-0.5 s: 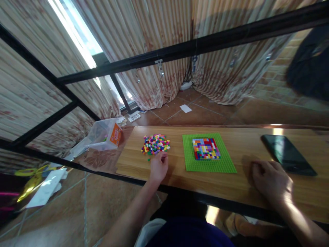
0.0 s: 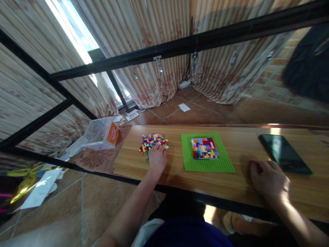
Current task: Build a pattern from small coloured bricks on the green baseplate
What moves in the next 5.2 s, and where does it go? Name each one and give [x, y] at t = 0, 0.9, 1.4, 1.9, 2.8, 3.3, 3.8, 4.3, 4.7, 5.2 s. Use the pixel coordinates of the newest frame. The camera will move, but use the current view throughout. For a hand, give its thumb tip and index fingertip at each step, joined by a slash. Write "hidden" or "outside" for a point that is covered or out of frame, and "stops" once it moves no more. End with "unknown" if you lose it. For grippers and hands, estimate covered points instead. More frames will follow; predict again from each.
left hand: [163, 152]/[165, 150] [194, 154]/[197, 156] [196, 154]/[198, 149] [194, 153]/[197, 147] [194, 153]/[196, 148] [157, 162]/[158, 157] [156, 160]/[157, 158] [162, 164]/[165, 163] [163, 164]/[168, 163] [163, 159]/[166, 156]

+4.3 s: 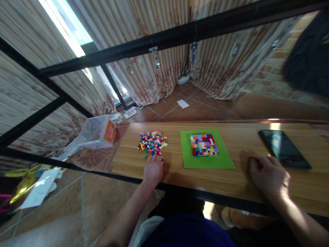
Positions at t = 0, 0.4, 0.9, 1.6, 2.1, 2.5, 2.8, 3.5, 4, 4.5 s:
left hand: [161, 162]/[163, 160] [162, 162]/[166, 160] [162, 157]/[164, 154] [188, 150]/[192, 148] [191, 150]/[192, 145] [190, 150]/[192, 145] [192, 150]/[193, 143] [191, 148]/[194, 145] [190, 148]/[193, 145] [195, 145]/[193, 145]

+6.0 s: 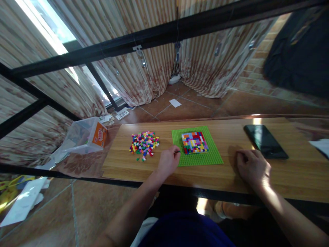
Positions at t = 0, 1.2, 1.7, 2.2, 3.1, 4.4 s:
small dark green brick: [178, 152] [186, 147] [186, 148] [187, 149] [187, 149] hidden
left hand: [178, 153]/[180, 153] [184, 147]/[185, 148] [185, 147]/[185, 148] [174, 154]/[175, 153] [156, 150]/[158, 149] [186, 150]/[188, 152]

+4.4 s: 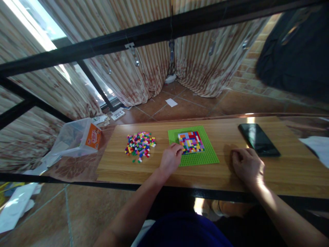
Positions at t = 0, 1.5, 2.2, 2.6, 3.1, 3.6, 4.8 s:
small red brick: hidden hidden [127, 151] [128, 154] [156, 161] [154, 159] [148, 158]
left hand: [182, 150]/[185, 152] [146, 157]/[148, 152] [130, 153]/[131, 150] [132, 155]/[134, 150] [157, 162]/[160, 162] [155, 159]/[158, 157] [148, 160]/[151, 157]

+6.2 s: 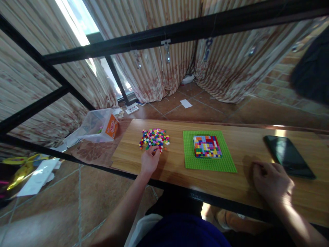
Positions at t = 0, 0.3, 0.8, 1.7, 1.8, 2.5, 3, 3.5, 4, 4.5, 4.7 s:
long yellow brick: [157, 150] [158, 154] [157, 156] stops
small dark red brick: hidden hidden hidden [183, 154] [190, 153] [199, 153] [198, 151] [197, 149] hidden hidden hidden
left hand: [158, 150]/[160, 148] [160, 155]/[161, 154] [158, 158]/[159, 154] [183, 154]/[185, 155] [190, 153]/[191, 155] [200, 156]/[199, 158] [198, 154]/[198, 152] [200, 153]/[197, 150] [161, 154]/[163, 152] [159, 152]/[161, 152] [159, 150]/[160, 151]

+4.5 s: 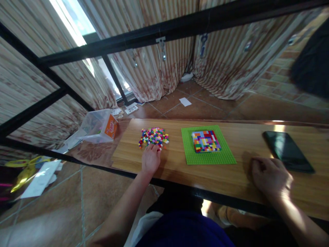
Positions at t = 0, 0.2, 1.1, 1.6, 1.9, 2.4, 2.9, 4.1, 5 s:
green baseplate with brick pattern: [207, 144] [207, 144] [207, 144] [207, 144] [207, 144] [207, 144] [209, 144] [205, 158] [205, 158]
long yellow brick: [155, 156] [155, 156] [155, 156] [155, 156] [155, 156] [155, 156] [155, 156] [158, 155] [184, 142]
left hand: [158, 151]/[160, 151] [158, 149]/[160, 149] [198, 150]/[198, 152] [196, 149]/[196, 147] [198, 149]/[198, 147] [193, 136]/[192, 134] [206, 157]/[204, 133] [170, 161]/[167, 153] [182, 144]/[186, 144]

